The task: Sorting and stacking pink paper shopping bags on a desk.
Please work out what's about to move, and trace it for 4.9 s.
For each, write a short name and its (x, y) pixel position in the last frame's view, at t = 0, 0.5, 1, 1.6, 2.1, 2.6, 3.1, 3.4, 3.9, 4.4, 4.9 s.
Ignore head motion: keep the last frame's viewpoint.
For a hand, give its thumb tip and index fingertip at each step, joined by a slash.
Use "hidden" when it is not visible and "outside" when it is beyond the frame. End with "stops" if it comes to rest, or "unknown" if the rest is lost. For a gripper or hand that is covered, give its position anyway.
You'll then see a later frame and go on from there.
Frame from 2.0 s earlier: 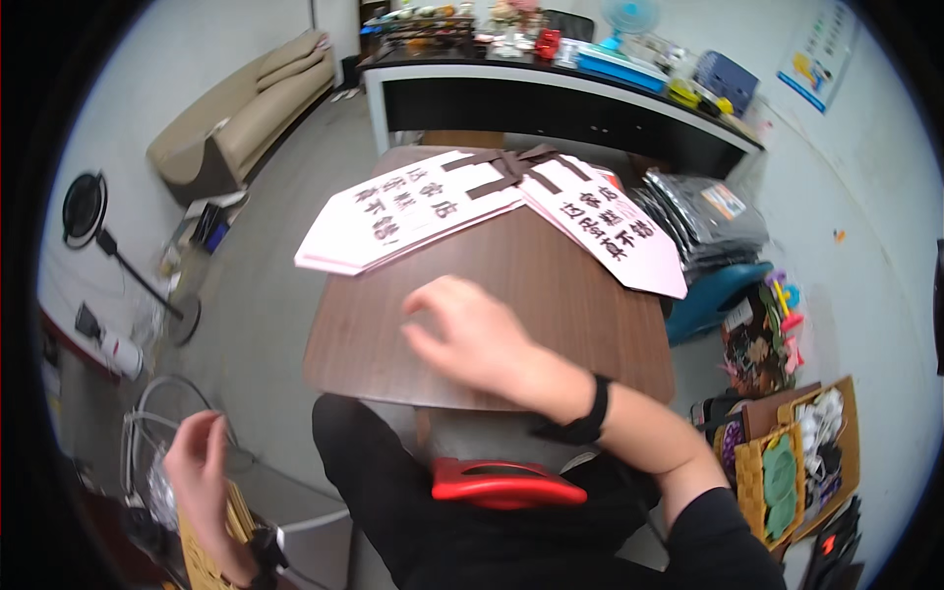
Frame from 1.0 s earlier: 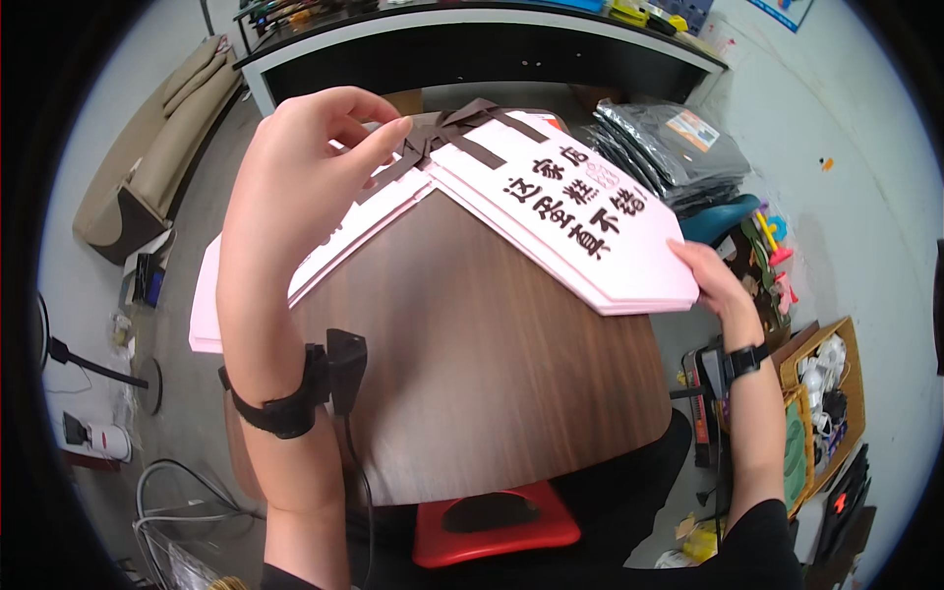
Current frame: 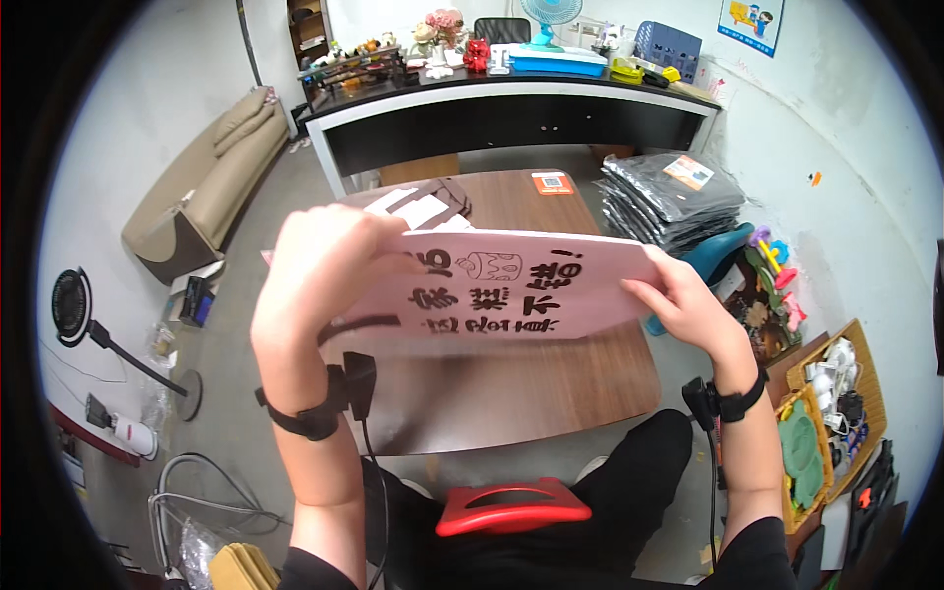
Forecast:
stack of pink shopping bags: (479, 286) (453, 303) (465, 271) (460, 271) stops
left hand: (380, 269)/(368, 258) (371, 287)/(351, 271) (394, 298)/(379, 277) (391, 319)/(374, 296) (389, 311)/(373, 286) (394, 312)/(378, 283) (399, 313)/(384, 281) (409, 314)/(394, 279) (412, 317)/(397, 278) (415, 316)/(401, 274) (411, 329)/(400, 284)
right hand: (608, 285)/(599, 253) (491, 243)/(493, 196) (517, 246)/(516, 208) (566, 279)/(560, 247) (542, 244)/(539, 214) (543, 239)/(542, 211) (545, 237)/(546, 210) (549, 234)/(550, 208) (549, 229)/(553, 206) (550, 224)/(556, 203) (559, 218)/(565, 201)

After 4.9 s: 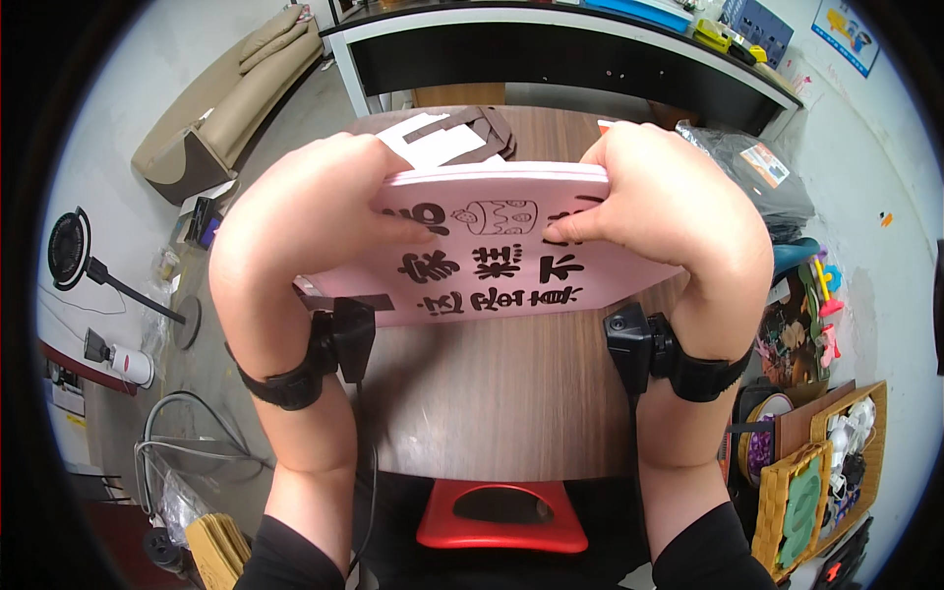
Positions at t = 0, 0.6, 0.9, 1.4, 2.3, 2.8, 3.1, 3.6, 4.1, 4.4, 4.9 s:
stack of pink shopping bags: (484, 248) (501, 245) (507, 238) (527, 281) (487, 355) (486, 356) (485, 353) (485, 354) (480, 339) (472, 304) (469, 305)
left hand: (414, 308)/(408, 242) (454, 274)/(438, 209) (469, 289)/(442, 219) (400, 267)/(395, 195) (410, 456)/(428, 396) (393, 431)/(421, 399) (399, 434)/(422, 402) (401, 428)/(422, 399) (336, 387)/(346, 368) (274, 321)/(272, 281) (279, 300)/(279, 263)
right hand: (631, 190)/(641, 169) (654, 238)/(664, 211) (695, 240)/(702, 206) (739, 331)/(748, 315) (608, 330)/(623, 306) (564, 412)/(594, 375) (566, 409)/(595, 369) (564, 407)/(594, 364) (605, 363)/(636, 314) (699, 284)/(720, 240) (675, 245)/(698, 198)

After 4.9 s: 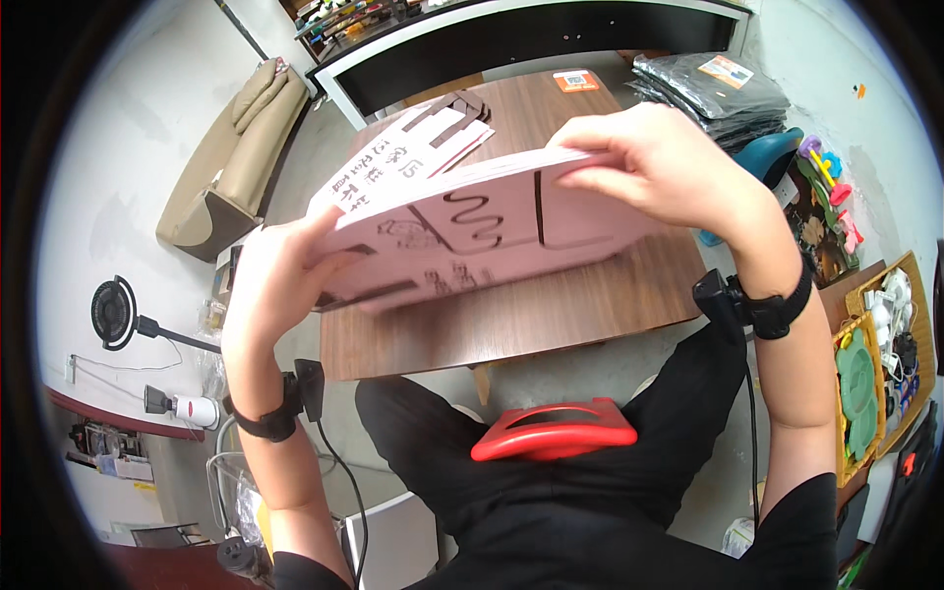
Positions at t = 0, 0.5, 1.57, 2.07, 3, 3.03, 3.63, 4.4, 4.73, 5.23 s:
stack of pink shopping bags: (475, 229) (498, 286) (487, 275) (502, 267) (508, 272) (509, 271) (500, 272) (499, 283) stops
stack of pink shopping bags: (386, 162) (386, 162) (386, 162) (386, 162) (386, 162) (386, 162) (386, 162) (386, 162) (386, 162) (380, 181)
left hand: (323, 259)/(320, 229) (414, 354)/(419, 342) (438, 371)/(423, 339) (443, 358)/(429, 325) (446, 355)/(435, 318) (445, 356)/(434, 319) (444, 366)/(439, 326) (450, 377)/(454, 335) (409, 329)/(407, 279) (363, 246)/(354, 209)
right hand: (644, 149)/(653, 106) (550, 317)/(553, 252) (551, 336)/(535, 263) (528, 265)/(504, 208) (547, 271)/(516, 206) (548, 271)/(517, 207) (607, 358)/(575, 282) (564, 374)/(549, 314) (547, 365)/(545, 318) (542, 372)/(535, 327)

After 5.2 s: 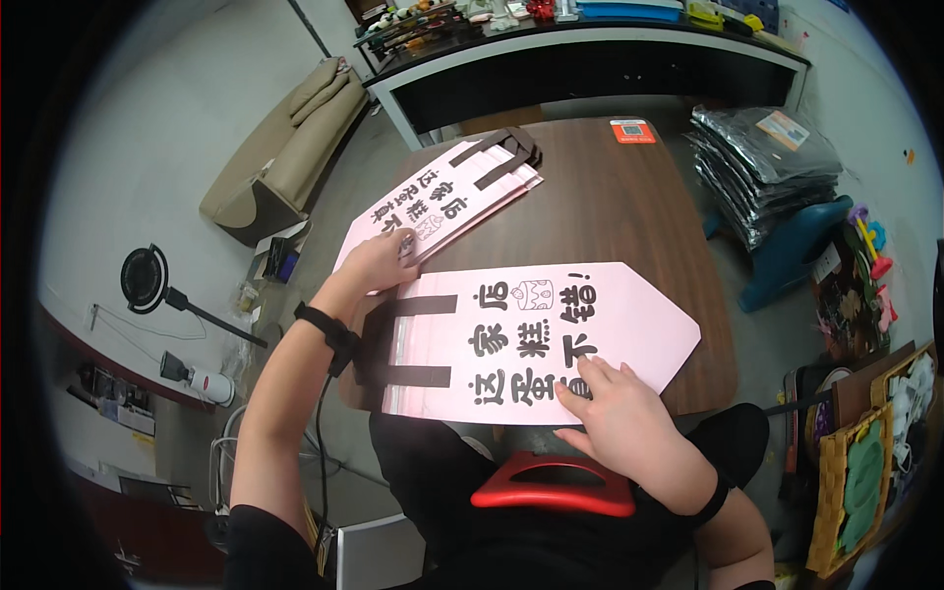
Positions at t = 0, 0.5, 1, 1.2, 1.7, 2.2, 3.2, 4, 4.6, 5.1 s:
stack of pink shopping bags: (428, 206) (433, 199) (435, 164) (411, 119) (418, 102) (460, 150) (544, 196) (554, 210) stops
small bunch of pink shopping bags: hidden hidden hidden hidden hidden hidden (544, 193) (502, 267) (523, 339) (527, 335)
left hand: (402, 269)/(399, 230) (388, 263)/(401, 234) (356, 228)/(366, 203) (337, 212)/(341, 183) (357, 187)/(352, 159) (392, 245)/(401, 212) (442, 448)/(454, 443) (465, 439)/(471, 422) (485, 415)/(510, 391) (482, 415)/(506, 390)
right hand: (557, 432)/(558, 387) (562, 434)/(556, 390) (563, 432)/(556, 385) (567, 434)/(559, 385) (581, 361)/(606, 292) (571, 189)/(580, 146) (574, 235)/(585, 210) (595, 295)/(571, 278) (585, 426)/(580, 393) (600, 421)/(592, 379)

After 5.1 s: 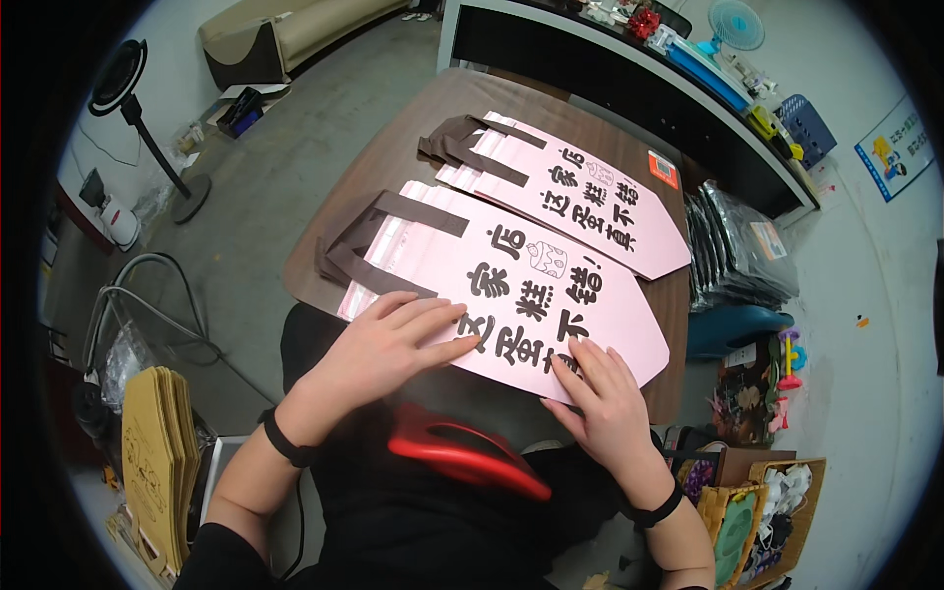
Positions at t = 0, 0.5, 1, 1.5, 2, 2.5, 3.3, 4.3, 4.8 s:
small bunch of pink shopping bags: (583, 195) (583, 195) (583, 195) (583, 195) (583, 186) (580, 151) (528, 285) (529, 293) (522, 294)
left hand: (426, 355)/(464, 338) (422, 353)/(461, 334) (434, 362)/(458, 334) (443, 372)/(467, 344) (457, 379)/(478, 348) (457, 379)/(478, 349) (434, 365)/(444, 330) (394, 344)/(431, 320) (419, 366)/(456, 315)
right hand: (538, 400)/(549, 358) (531, 407)/(544, 353) (532, 403)/(549, 347) (585, 257)/(593, 225) (590, 247)/(597, 216) (647, 210)/(626, 170) (535, 366)/(526, 320) (542, 369)/(567, 328) (545, 367)/(564, 324)

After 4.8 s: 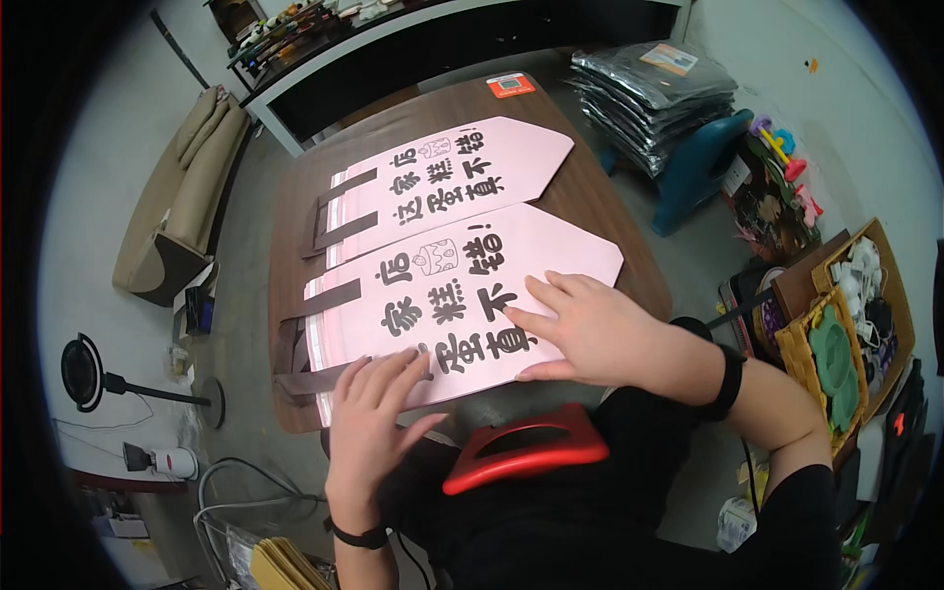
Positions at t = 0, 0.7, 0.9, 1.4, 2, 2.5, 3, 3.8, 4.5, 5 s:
stack of pink shopping bags: (443, 307) (443, 307) (443, 307) (443, 307) (443, 307) (446, 303) (442, 298) (438, 290) (430, 270) (392, 188)
stack of pink shopping bags: (435, 174) (433, 180) (436, 176) (399, 141) (439, 295) (443, 301) (441, 295) (437, 284) (429, 266) (387, 181)
left hand: (425, 411)/(416, 355) (477, 410)/(481, 360) (485, 408)/(485, 356) (492, 401)/(489, 349) (470, 400)/(476, 372) (435, 399)/(434, 353) (413, 392)/(420, 347) (378, 366)/(399, 333) (366, 350)/(374, 320) (306, 204)/(299, 169)
right hand: (533, 335)/(523, 286) (470, 230)/(452, 191) (481, 221)/(466, 190) (468, 125)/(446, 116) (507, 348)/(473, 312) (511, 335)/(509, 266) (522, 316)/(530, 252) (512, 319)/(526, 262) (515, 291)/(534, 241) (476, 151)/(496, 114)

